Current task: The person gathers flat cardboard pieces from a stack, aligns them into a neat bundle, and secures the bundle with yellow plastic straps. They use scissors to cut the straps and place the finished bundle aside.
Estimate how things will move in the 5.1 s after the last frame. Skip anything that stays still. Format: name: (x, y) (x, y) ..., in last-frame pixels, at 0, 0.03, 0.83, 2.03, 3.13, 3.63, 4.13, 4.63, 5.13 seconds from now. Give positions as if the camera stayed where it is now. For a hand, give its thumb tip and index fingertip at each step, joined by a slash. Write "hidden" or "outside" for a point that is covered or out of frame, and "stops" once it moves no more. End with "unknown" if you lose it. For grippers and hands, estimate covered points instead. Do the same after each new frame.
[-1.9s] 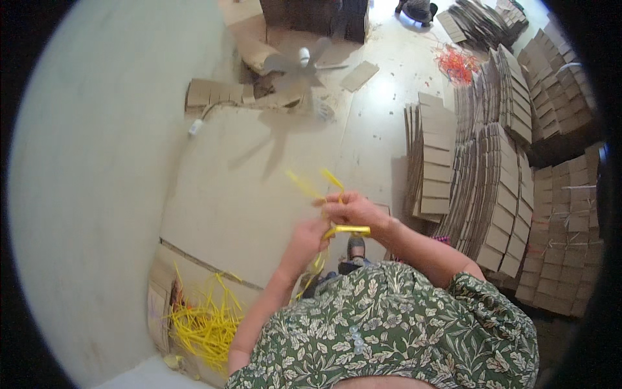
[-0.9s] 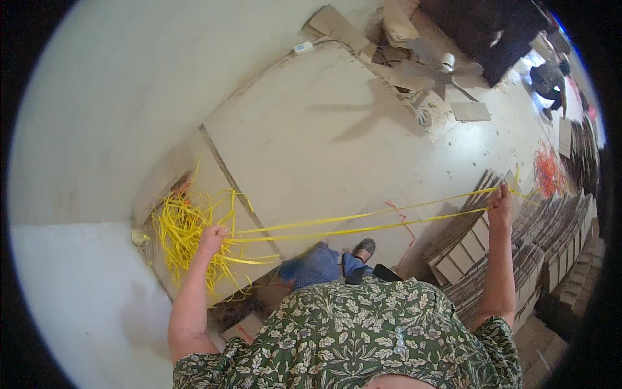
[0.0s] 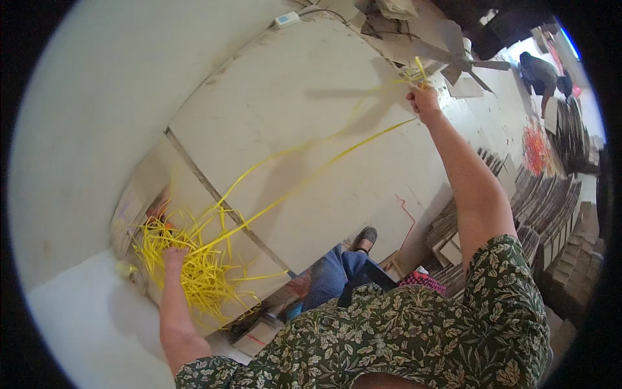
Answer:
pair of yellow plastic straps: (292, 185) (293, 187) (381, 101) stops
bundle of flat cardboard pieces: (455, 229) (455, 229) (455, 229) (455, 229) (455, 229) (455, 229) (455, 229) (477, 202) (469, 206)
left hand: (186, 250)/(178, 258) (189, 251)/(181, 257) (217, 196)/(201, 182) (369, 198)/(363, 195) (445, 188)/(438, 185) (465, 188)/(456, 185) (468, 202)/(453, 192) (482, 199)/(473, 198) (466, 187)/(456, 189)
right hand: (412, 85)/(413, 89) (409, 88)/(410, 93) (511, 237)/(495, 230) (500, 238)/(493, 233) (494, 243)/(490, 239) (489, 232)/(486, 230) (477, 229)/(479, 234) (481, 218)/(485, 229) (481, 221)/(485, 229)

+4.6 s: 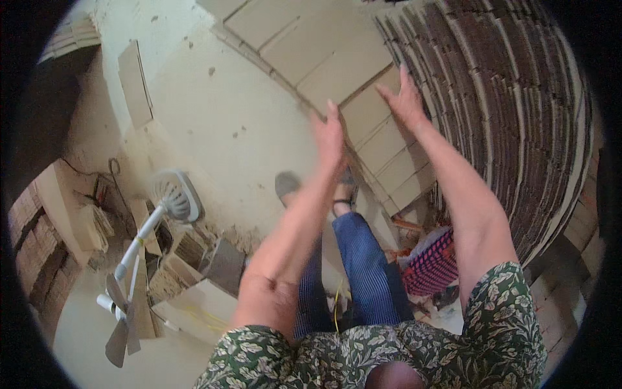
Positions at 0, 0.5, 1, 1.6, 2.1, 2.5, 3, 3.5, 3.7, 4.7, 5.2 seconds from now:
bundle of flat cardboard pieces: (335, 83) (344, 92) (351, 82) (341, 89) (344, 92) (346, 94) (352, 102) (334, 94) (308, 78) (62, 225) (132, 351)
left hand: (327, 103)/(323, 106) (297, 116)/(304, 120) (309, 92)/(316, 91) (286, 111)/(303, 114) (284, 101)/(284, 105) (277, 95)/(292, 105) (290, 105)/(303, 106) (272, 135)/(288, 133) (268, 154)/(287, 149) (194, 338)/(201, 298) outside/(212, 381)
right hand: (377, 89)/(404, 65) (384, 86)/(406, 63) (392, 76)/(413, 57) (393, 82)/(403, 68) (397, 78)/(404, 70) (408, 80)/(414, 74) (409, 77)/(406, 76) (423, 78)/(421, 70) (459, 82)/(444, 68) unknown

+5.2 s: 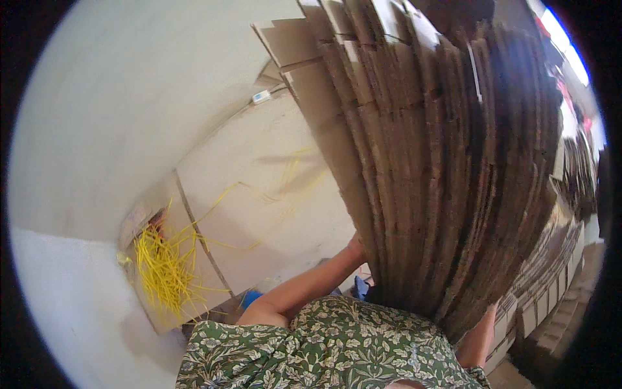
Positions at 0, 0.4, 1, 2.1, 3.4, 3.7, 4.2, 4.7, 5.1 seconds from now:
bundle of flat cardboard pieces: (432, 165) (306, 159) (245, 203) (251, 202) (163, 140) (226, 143) (270, 120) (260, 128) (199, 171)
left hand: (373, 205)/(385, 204) (270, 207)/(286, 201) (220, 227)/(230, 225) (227, 224)/(235, 224) (157, 223)/(160, 207) (194, 227)/(201, 215) (211, 207)/(219, 194) (209, 203)/(203, 188) (179, 216)/(192, 207)
right hand: (491, 244)/(484, 234) (408, 180)/(401, 170) (299, 183)/(299, 184) (289, 186)/(297, 191) (264, 138)/(256, 139) (272, 182)/(266, 163) unknown

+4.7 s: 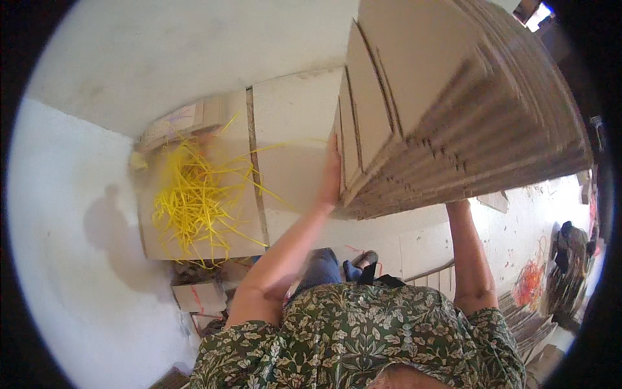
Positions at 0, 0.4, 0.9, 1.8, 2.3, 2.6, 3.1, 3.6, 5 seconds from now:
bundle of flat cardboard pieces: (442, 117) (350, 113) (326, 161) (358, 164) (342, 163) (349, 159) (343, 158) (350, 158) (351, 159)
left hand: (357, 156)/(346, 133) (298, 148)/(317, 146) (287, 156)/(293, 162) (333, 154)/(320, 150) (309, 157)/(298, 153) (357, 171)/(355, 145) (366, 170)/(362, 146) (331, 147)/(325, 124) (364, 187)/(364, 160)
right hand: (459, 147)/(448, 136) (438, 115)/(417, 115) (352, 157)/(365, 153) (384, 168)/(397, 164) (369, 174)/(384, 166) (370, 173)/(385, 161) (369, 173)/(385, 159) (373, 175)/(388, 160) (375, 168)/(392, 164)

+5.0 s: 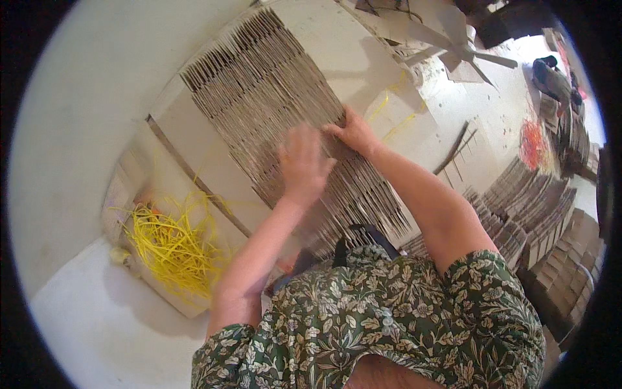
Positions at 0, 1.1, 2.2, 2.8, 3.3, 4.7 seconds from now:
left hand: (325, 162)/(307, 132) (290, 142)/(268, 119) (284, 138)/(263, 118) stops
right hand: (325, 128)/(343, 108) (318, 130)/(335, 112) (310, 137)/(333, 109) (310, 135)/(332, 112) stops

